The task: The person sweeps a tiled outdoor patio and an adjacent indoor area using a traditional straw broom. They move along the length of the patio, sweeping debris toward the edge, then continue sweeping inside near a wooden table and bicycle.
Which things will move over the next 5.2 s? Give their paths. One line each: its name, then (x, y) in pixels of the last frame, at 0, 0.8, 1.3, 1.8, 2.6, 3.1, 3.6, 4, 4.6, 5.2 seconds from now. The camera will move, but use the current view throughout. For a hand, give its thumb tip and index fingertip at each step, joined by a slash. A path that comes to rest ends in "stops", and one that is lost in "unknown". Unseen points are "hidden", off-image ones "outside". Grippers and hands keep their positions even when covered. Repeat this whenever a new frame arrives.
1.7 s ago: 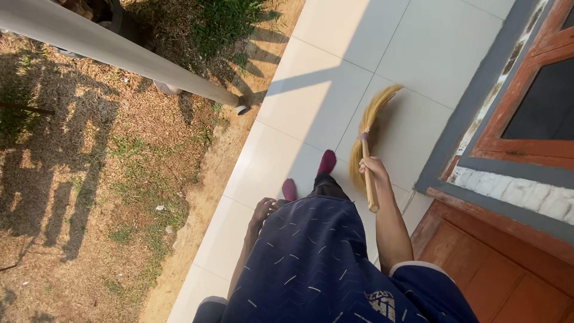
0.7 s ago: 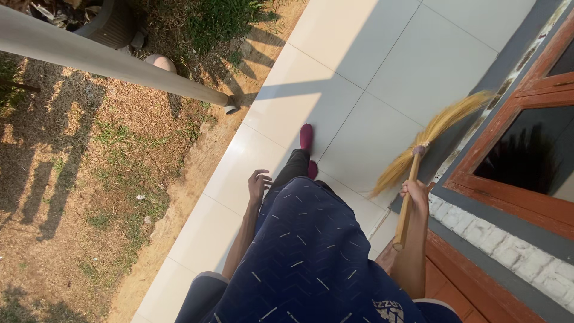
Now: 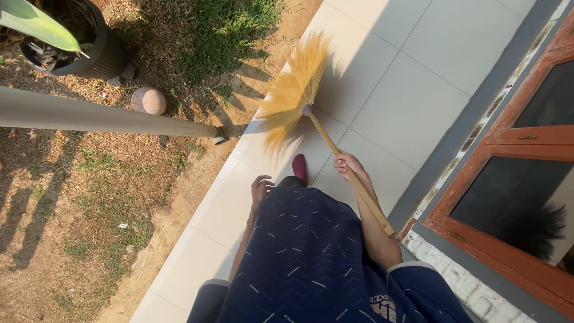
straw broom with wooden handle: (309, 114) (451, 115) (363, 25) (318, 78) (266, 218) (229, 292) outside outside outside outside
left hand: (267, 180)/(272, 174) (276, 173)/(279, 173) (311, 166)/(310, 165) (326, 182)/(326, 181) (318, 273)/(315, 267) (275, 292)/(273, 286) (227, 315)/(226, 310) outside outside outside
right hand: (334, 157)/(336, 155) (435, 138)/(439, 137) (375, 54)/(379, 54) (379, 87)/(391, 92) (307, 206)/(311, 192) (260, 255)/(262, 251) (209, 298)/(208, 298) outside outside outside

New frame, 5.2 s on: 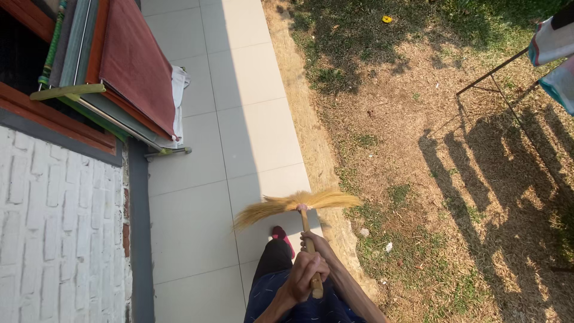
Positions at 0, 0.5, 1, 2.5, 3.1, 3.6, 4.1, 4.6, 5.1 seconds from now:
straw broom with wooden handle: (303, 211) (272, 120) (282, 46) outside outside outside outside outside outside
left hand: (316, 256)/(319, 278) (300, 133)/(303, 153) (277, 43)/(271, 60) outside outside outside outside outside outside
right hand: (303, 232)/(301, 239) (298, 147)/(289, 146) (285, 78)/(282, 84) outside outside outside outside outside outside

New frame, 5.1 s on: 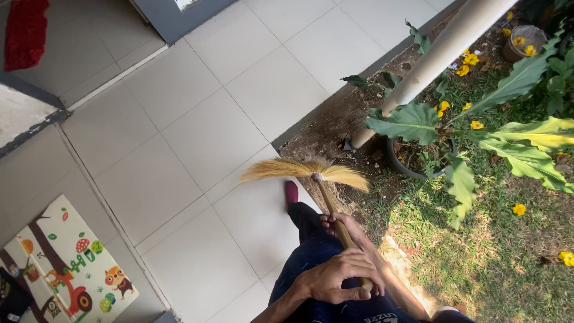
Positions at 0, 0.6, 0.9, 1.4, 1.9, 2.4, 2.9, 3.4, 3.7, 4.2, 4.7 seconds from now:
straw broom with wooden handle: (318, 179) (294, 35) outside outside outside outside outside outside outside outside outside
left hand: (372, 299)/(376, 295) (301, 106)/(304, 106) (280, 12)/(278, 11) outside outside outside outside outside outside outside outside
right hand: (330, 218)/(331, 219) (300, 96)/(301, 97) (295, 30)/(294, 32) outside outside outside outside outside outside outside outside

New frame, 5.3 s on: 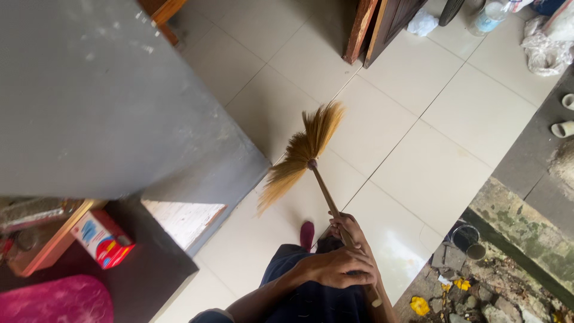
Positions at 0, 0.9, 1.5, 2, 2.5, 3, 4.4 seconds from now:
straw broom with wooden handle: (314, 168) (418, 130) (281, 47) (259, 16) outside outside outside
left hand: (369, 283)/(374, 283) (402, 156)/(398, 164) (304, 68)/(310, 73) (288, 37)/(289, 38) outside/(305, 2) outside outside
right hand: (335, 223)/(330, 217) (446, 168)/(445, 167) (334, 51)/(328, 61) outside/(298, 3) outside outside outside

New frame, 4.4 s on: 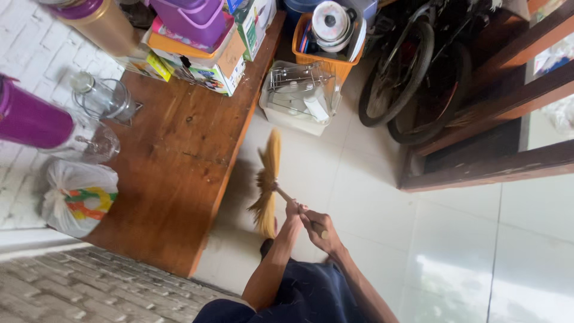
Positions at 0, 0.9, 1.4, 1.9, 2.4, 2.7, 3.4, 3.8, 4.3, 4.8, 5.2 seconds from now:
straw broom with wooden handle: (276, 188) (281, 165) (224, 163) (281, 177) (237, 165) (179, 165) (98, 166) (199, 156) (188, 149) (128, 122) (190, 128)
left hand: (296, 197)/(296, 200) (294, 188)/(292, 189) (257, 180)/(257, 179) (289, 190)/(288, 191) (281, 194)/(285, 197) (249, 198)/(252, 201) (180, 172)/(184, 175) (243, 174)/(237, 179) (229, 189)/(234, 200) (193, 153)/(197, 164) (227, 166)/(226, 169)
right hand: (303, 215)/(301, 218) (266, 181)/(268, 192) (248, 183)/(246, 188) (248, 180)/(252, 187) (281, 237)/(287, 250) (266, 249)/(277, 271) (167, 183)/(178, 204) (186, 173)/(190, 188) (173, 214)/(183, 221) (189, 164)/(193, 183) (167, 169)/(170, 185)

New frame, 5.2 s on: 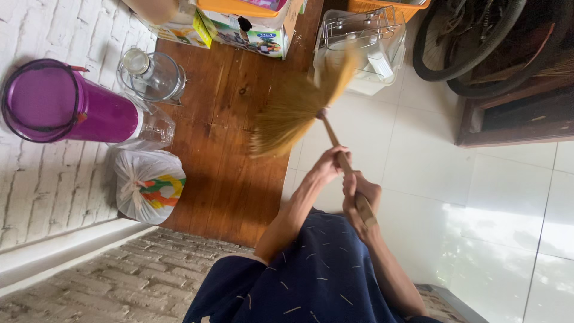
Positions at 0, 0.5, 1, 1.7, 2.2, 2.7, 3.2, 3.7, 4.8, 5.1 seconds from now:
straw broom with wooden handle: (323, 115) (386, 66) (412, 75) (520, 83) (499, 108) (570, 70) (571, 19) (477, 113) (488, 108) (506, 90)
left hand: (345, 150)/(345, 153) (405, 143)/(400, 152) (409, 119)/(402, 125) (491, 157)/(482, 168) (480, 153)/(472, 159) (513, 141)/(504, 148) (520, 101)/(508, 105) (451, 143)/(446, 148) (450, 134)/(441, 132) (457, 122)/(449, 122)
right hand: (350, 173)/(343, 187) (452, 205)/(426, 228) (439, 133)/(425, 149) outside/(555, 212) (545, 158)/(519, 182) (568, 144)/(556, 167) outside/(547, 115) (500, 103)/(486, 111) (486, 97)/(476, 103) (495, 101)/(488, 106)

